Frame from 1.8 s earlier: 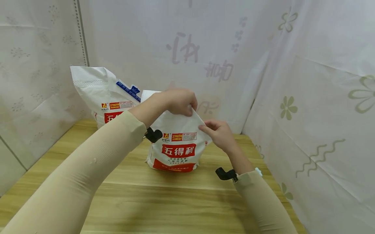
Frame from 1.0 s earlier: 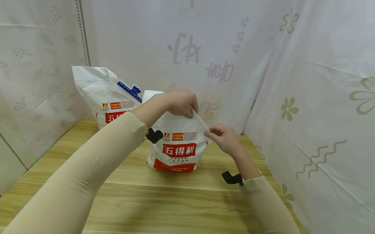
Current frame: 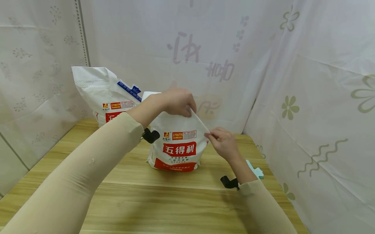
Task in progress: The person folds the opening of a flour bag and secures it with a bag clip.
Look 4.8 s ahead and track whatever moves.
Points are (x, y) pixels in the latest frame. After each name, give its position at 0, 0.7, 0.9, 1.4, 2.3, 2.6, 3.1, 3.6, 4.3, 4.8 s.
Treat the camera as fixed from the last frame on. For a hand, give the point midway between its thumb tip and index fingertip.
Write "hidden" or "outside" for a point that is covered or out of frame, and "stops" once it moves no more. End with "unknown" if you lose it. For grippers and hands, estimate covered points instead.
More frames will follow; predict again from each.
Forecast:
right hand: (212, 136) (214, 140) (215, 140) (210, 133) (202, 124) (203, 125) (204, 120) (205, 124) (208, 129) (213, 133)

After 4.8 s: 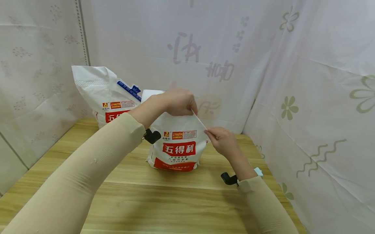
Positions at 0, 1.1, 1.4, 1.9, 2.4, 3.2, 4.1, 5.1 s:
left hand: (201, 116) (194, 114) stops

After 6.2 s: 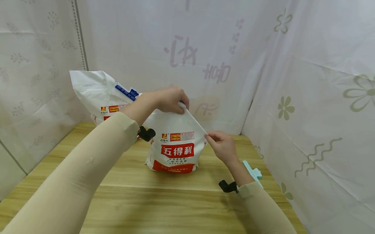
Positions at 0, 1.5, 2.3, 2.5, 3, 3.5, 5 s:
light teal bag clip: (253, 174) (253, 174) (253, 175) (253, 175) (252, 175) (251, 175) (250, 142)
right hand: (212, 137) (263, 163) (265, 173) (265, 173) (264, 173) (263, 173) (259, 144)

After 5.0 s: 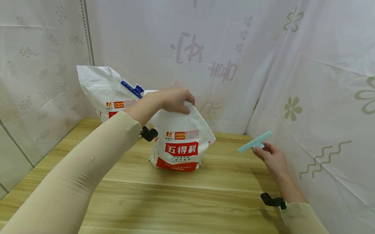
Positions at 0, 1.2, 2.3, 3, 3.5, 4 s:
light teal bag clip: (255, 142) (246, 134) (236, 122) (237, 121) (234, 119) (226, 118)
right hand: (264, 145) (257, 134) (246, 122) (251, 122) (247, 118) (238, 114)

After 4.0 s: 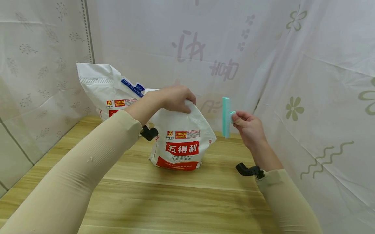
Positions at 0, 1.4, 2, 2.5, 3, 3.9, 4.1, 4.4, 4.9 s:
light teal bag clip: (227, 118) (204, 122) (204, 120) (200, 120) (199, 120) (199, 119) stops
left hand: (199, 110) (192, 109) (192, 109) (192, 109) (194, 109) (193, 109) (192, 108) (195, 104) (197, 99)
right hand: (240, 114) (217, 117) (216, 115) (213, 117) (212, 117) (212, 117) (213, 117) (223, 124) (219, 134)

